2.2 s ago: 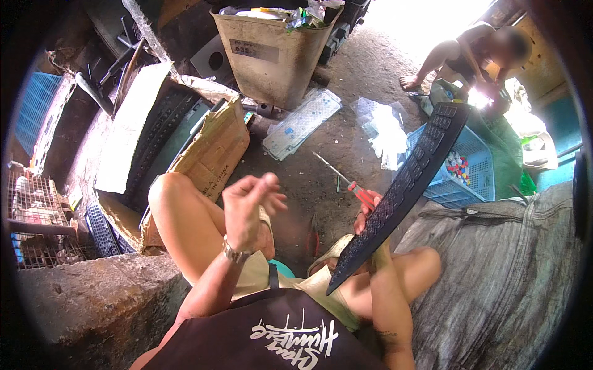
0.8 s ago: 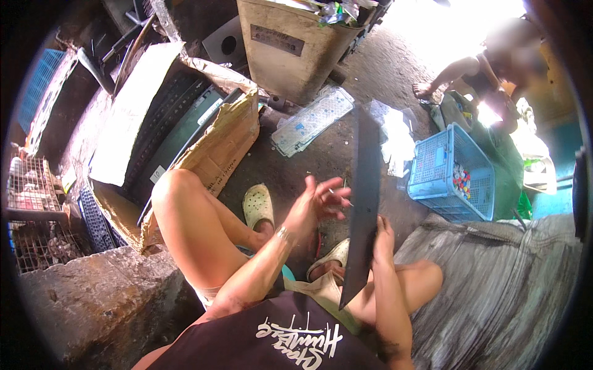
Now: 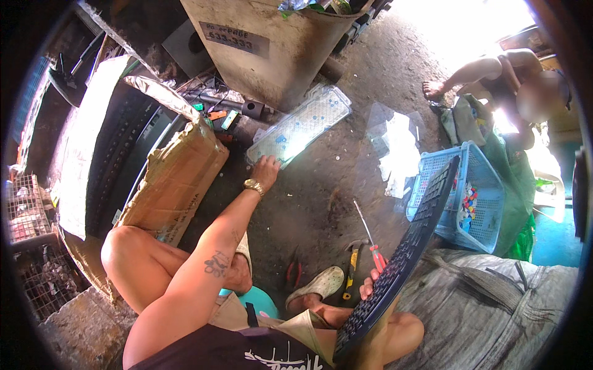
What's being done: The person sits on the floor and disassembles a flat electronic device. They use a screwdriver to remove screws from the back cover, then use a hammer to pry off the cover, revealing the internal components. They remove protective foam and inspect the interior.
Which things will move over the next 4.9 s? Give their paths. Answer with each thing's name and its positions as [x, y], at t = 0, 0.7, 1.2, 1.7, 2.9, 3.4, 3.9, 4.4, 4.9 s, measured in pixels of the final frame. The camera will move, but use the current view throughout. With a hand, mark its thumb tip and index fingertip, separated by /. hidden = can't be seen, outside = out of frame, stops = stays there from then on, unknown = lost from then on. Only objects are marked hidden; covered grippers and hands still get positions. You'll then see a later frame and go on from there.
black keyboard back shell with circuit sheet: hidden hidden hidden [380, 233] [271, 257] [285, 249] [281, 256] stops
red-handled screwdriver: [374, 248] [374, 247] [371, 246] hidden [288, 343] [320, 292] [325, 316] [305, 327] [295, 328]
left hand: [274, 167]/[275, 168] [250, 167]/[248, 165] [245, 169]/[244, 167] [278, 195]/[277, 182] [232, 245]/[274, 236] [247, 241]/[281, 233] [241, 242]/[284, 233] [241, 248]/[287, 239] [247, 245]/[290, 241]
right hand: [392, 271]/[383, 261] [394, 272]/[384, 260] [392, 267]/[384, 260] [392, 267]/[386, 256] [304, 361]/[310, 356] [356, 312]/[353, 298] [353, 334]/[358, 323] [326, 344]/[332, 336] [305, 346]/[315, 332]

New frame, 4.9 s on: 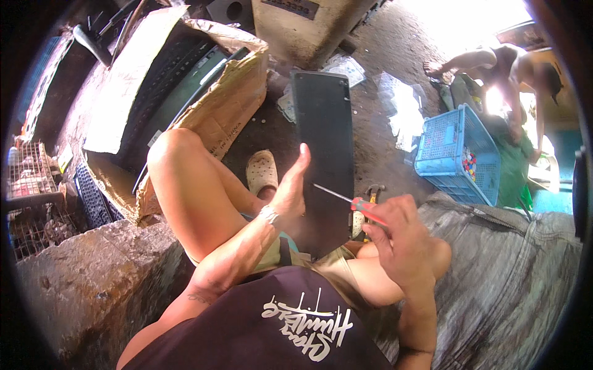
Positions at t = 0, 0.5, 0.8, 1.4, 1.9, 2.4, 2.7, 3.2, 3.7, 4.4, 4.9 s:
black keyboard back shell with circuit sheet: [326, 160] [329, 162] [326, 161] [319, 161] [326, 152] [306, 123] [305, 123] [295, 124] [292, 121] [295, 119] [288, 116]
red-handled screwdriver: [358, 203] [361, 203] [365, 203] [427, 199] [408, 212] [372, 251] [366, 245] [354, 237] [331, 228] [335, 215] [334, 214]
left hand: [303, 143]/[334, 151] [308, 145]/[334, 151] [304, 143]/[331, 148] [293, 135]/[322, 145] [290, 106]/[316, 119] [306, 162]/[313, 146] [302, 158]/[311, 147] [294, 155]/[304, 145] [294, 154]/[304, 145] [293, 151]/[308, 139] [287, 151]/[301, 141]
right hand: [368, 223]/[376, 205] [378, 215]/[386, 191] [378, 211]/[388, 188] [405, 222]/[419, 195] [418, 231]/[422, 218] [392, 269]/[400, 258] [378, 267]/[387, 254] [367, 255]/[372, 239] [334, 246]/[352, 237] [342, 233]/[348, 202] [341, 223]/[347, 194]

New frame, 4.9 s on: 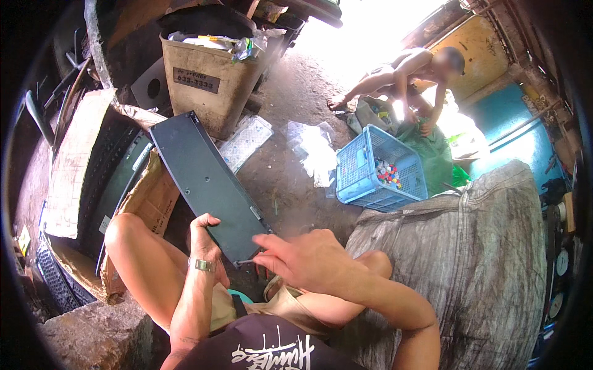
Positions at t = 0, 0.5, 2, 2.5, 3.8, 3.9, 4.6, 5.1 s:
red-handled screwdriver: [259, 260] [268, 260] [339, 199] [321, 228] [299, 228] [298, 228] [299, 225] [296, 221]
right hand: [267, 265]/[266, 241] [274, 266]/[274, 244] [345, 196]/[350, 188] [344, 236]/[347, 225] [315, 231]/[315, 221] [313, 230]/[313, 219] [308, 219]/[310, 202] [311, 225]/[310, 203]

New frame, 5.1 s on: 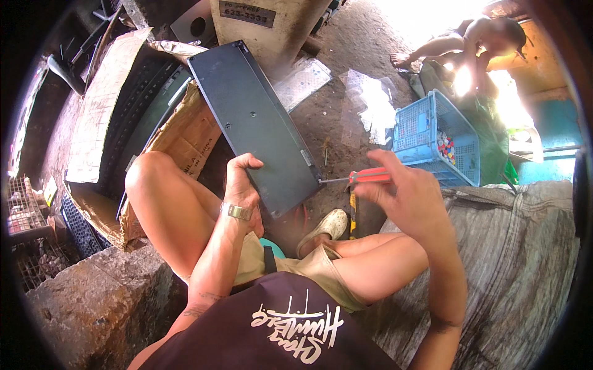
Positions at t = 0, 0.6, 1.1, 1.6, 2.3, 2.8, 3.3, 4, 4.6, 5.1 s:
black keyboard back shell with circuit sheet: [258, 127] [256, 128] [258, 130] [259, 130] [278, 133] [306, 138] [300, 161] [302, 159] [297, 171] [306, 167]
black keyboard top shell with keys: hidden hidden hidden hidden hidden [318, 132] [306, 153] [304, 151] [297, 163] [308, 160]
red-handled screwdriver: [354, 178] [358, 175] [384, 146] [338, 223] [302, 212] [283, 206] stops
hammer with yellow and black handle: [353, 205] [353, 205] [353, 205] [353, 205] [353, 205] [353, 201] [361, 157] [320, 164] [312, 170] [309, 197]
left hand: [257, 159]/[268, 149] [258, 159]/[269, 147] [259, 161]/[268, 152] [260, 167]/[268, 156] [269, 197]/[286, 172] [269, 151]/[286, 137] [267, 157]/[271, 148] [272, 152]/[277, 147] [277, 163]/[282, 157] [285, 166]/[282, 155]
right hand: [370, 186]/[373, 160] [367, 185]/[373, 158] [402, 175]/[408, 139] [332, 230]/[337, 223] [288, 207]/[287, 209] [345, 210]/[352, 209] [341, 167]/[342, 171] [309, 172]/[309, 183] [300, 183]/[302, 189] [299, 199]/[301, 203]

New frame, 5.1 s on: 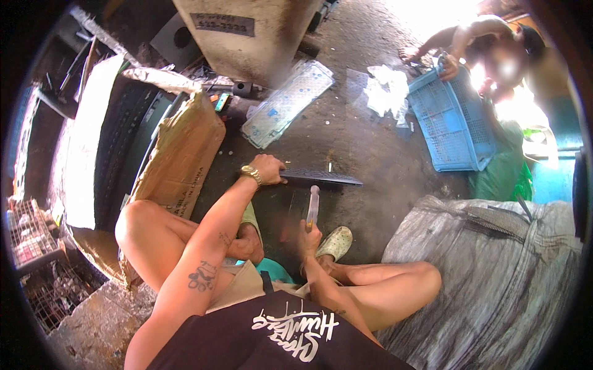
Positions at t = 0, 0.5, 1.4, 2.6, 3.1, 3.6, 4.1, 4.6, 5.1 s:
black keyboard back shell with circuit sheet: [310, 178] [311, 184] [295, 141] [314, 192] [314, 192] [314, 192] [314, 192] [313, 197] [274, 170]
black keyboard top shell with keys: [310, 175] [316, 183] [284, 157] [236, 154] [164, 129] [24, 203] hidden hidden hidden
hammer with yellow and black handle: [311, 216] [297, 232] stops
white rubber keypad sheet: hidden hidden hidden [313, 188] [313, 188] [313, 188] [313, 188] [308, 193] [271, 156]
left hand: [286, 183]/[282, 170] [285, 192]/[282, 181] [294, 196]/[295, 150] [182, 126]/[172, 119] [151, 176]/[151, 163] unknown
right hand: [301, 218]/[304, 221] [358, 178]/[360, 184] [314, 185]/[313, 165] [295, 192]/[290, 180] [314, 179]/[300, 163] [343, 175]/[339, 167] [326, 184]/[330, 170] [316, 189]/[317, 179] [305, 205]/[308, 191]

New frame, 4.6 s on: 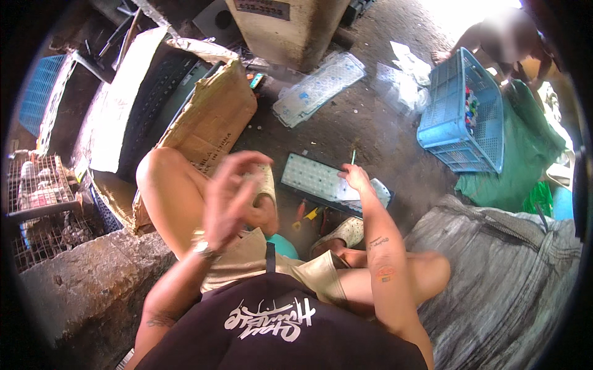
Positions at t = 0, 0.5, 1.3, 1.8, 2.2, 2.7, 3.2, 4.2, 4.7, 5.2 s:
black keyboard back shell with circuit sheet: [335, 185] [299, 147] [318, 153] [307, 137] [270, 106] [239, 124] [295, 190] [293, 209] stops
red-handled screwdriver: [303, 205] [303, 205] [303, 205] [303, 205] [303, 205] [315, 202] [517, 278] [423, 272] [425, 270] [418, 262]
white rubber keypad sheet: [331, 182] [298, 136] [324, 157] [328, 185] [317, 157] [321, 165] [375, 224] [350, 245] stops
left hand: [258, 181]/[258, 165] [276, 148]/[298, 150] [292, 157]/[304, 156] [290, 154]/[309, 152] [249, 123]/[269, 117] [236, 148]/[257, 150] [293, 230]/[309, 218] [296, 237]/[298, 224] [297, 237]/[302, 228] [298, 237]/[302, 231]
right hand: [338, 175]/[341, 167] [323, 180]/[328, 166] [336, 219]/[337, 210] [360, 217]/[363, 211] [335, 200]/[334, 198] [317, 191]/[315, 198] [517, 300]/[533, 286] [431, 277]/[452, 269] [438, 280]/[459, 272] [432, 273]/[450, 264]

